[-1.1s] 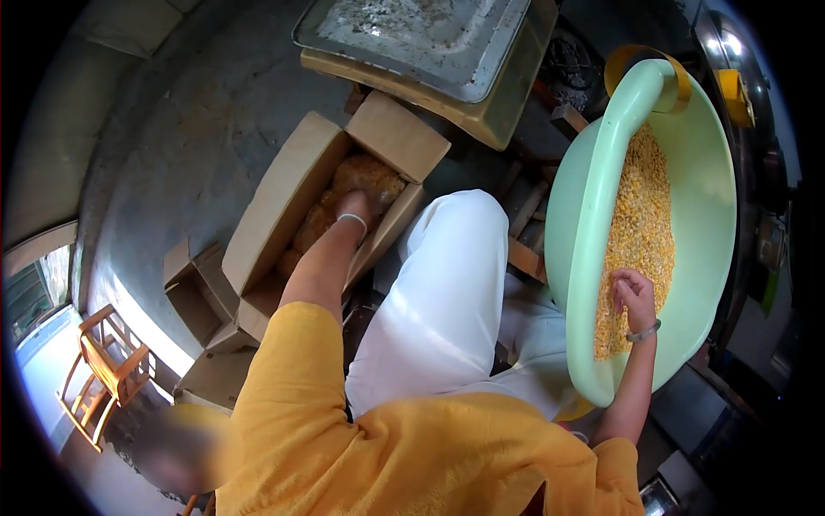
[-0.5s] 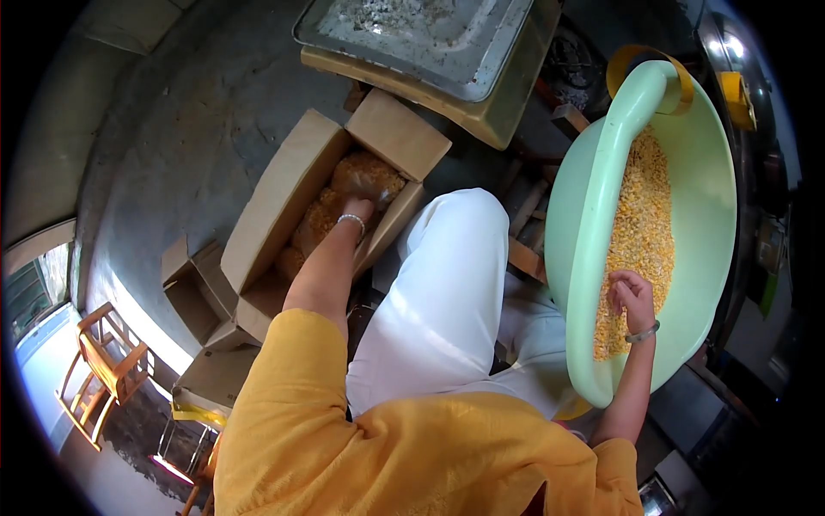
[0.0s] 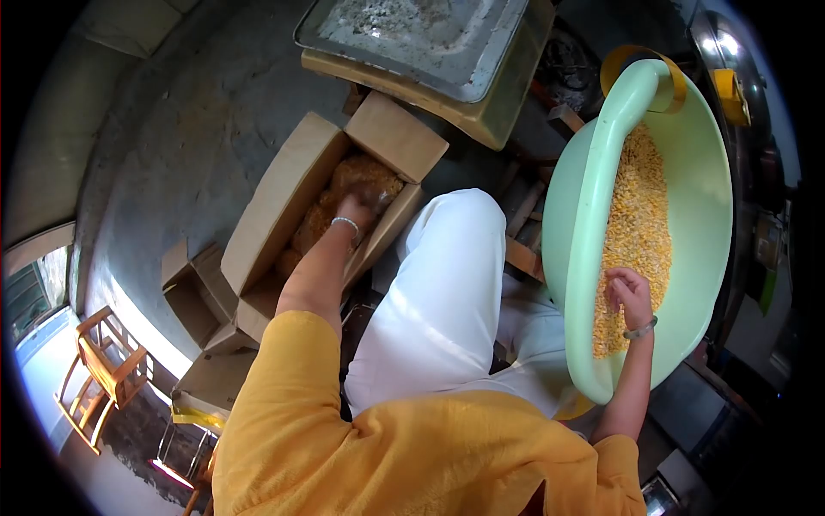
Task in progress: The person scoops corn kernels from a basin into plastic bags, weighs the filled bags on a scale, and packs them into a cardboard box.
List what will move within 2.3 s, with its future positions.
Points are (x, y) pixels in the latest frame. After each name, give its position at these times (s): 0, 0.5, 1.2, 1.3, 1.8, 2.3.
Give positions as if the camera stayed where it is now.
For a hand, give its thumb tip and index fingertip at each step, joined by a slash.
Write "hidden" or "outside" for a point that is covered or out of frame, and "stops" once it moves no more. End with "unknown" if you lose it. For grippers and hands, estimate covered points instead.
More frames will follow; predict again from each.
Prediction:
left hand: (375, 199)/(369, 190) (371, 218)/(372, 213) (373, 220)/(372, 219) (373, 221)/(371, 219) (612, 345)/(624, 347) (612, 342)/(611, 310)
right hand: (614, 280)/(608, 274) (615, 281)/(609, 273) (620, 280)/(613, 274) (609, 283)/(602, 277) (591, 290)/(592, 272) (597, 308)/(591, 288)

